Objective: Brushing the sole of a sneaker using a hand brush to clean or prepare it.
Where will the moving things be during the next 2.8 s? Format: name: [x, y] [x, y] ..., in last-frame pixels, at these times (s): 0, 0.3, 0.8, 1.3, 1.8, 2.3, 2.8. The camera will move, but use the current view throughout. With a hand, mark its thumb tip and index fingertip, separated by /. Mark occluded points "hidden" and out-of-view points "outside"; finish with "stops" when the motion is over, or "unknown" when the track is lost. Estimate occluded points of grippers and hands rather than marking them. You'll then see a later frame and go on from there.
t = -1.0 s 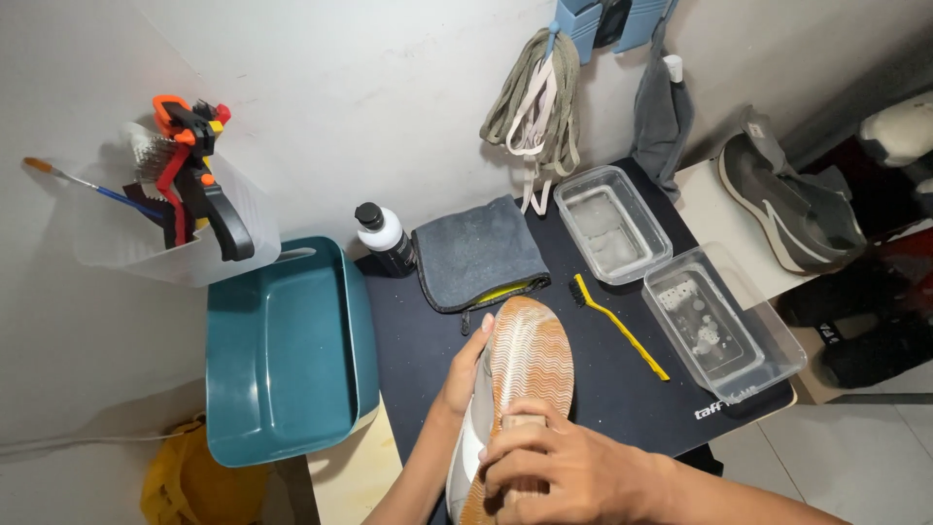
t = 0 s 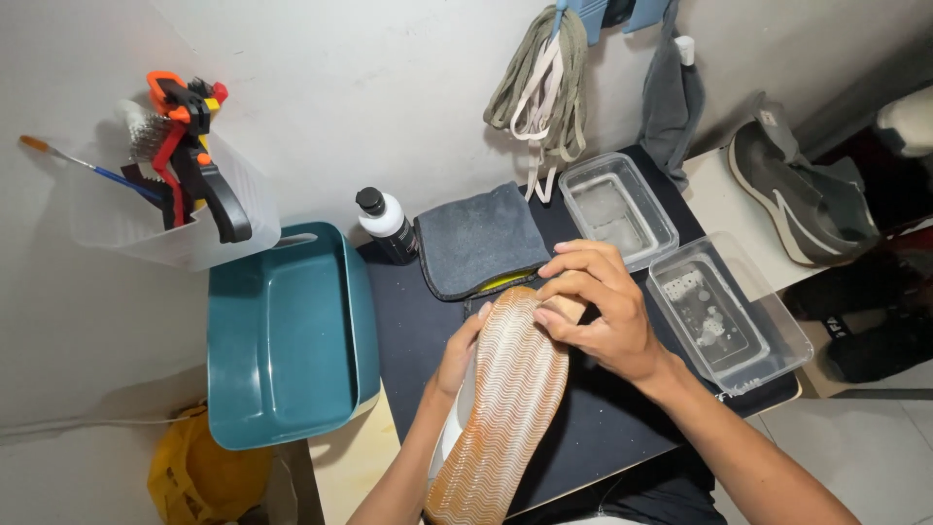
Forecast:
white sneaker with gum sole: [500, 408] [507, 395] [525, 418] [499, 400] [510, 403] [496, 406] [498, 413]
wooden hand brush: [564, 305] [503, 461] [560, 303] [525, 427] [489, 478] [550, 325] [571, 325]
left hand: [493, 294]/[529, 301] [501, 298]/[535, 316] [531, 318]/[562, 318] [501, 303]/[524, 316] [494, 298]/[532, 304] [498, 285]/[520, 287] [495, 299]/[526, 304]
right hand: [534, 310]/[543, 297] [470, 519]/[471, 511] [529, 312]/[536, 298] [493, 477]/[501, 456] outside/[441, 521] [518, 337]/[530, 320] [539, 333]/[549, 319]

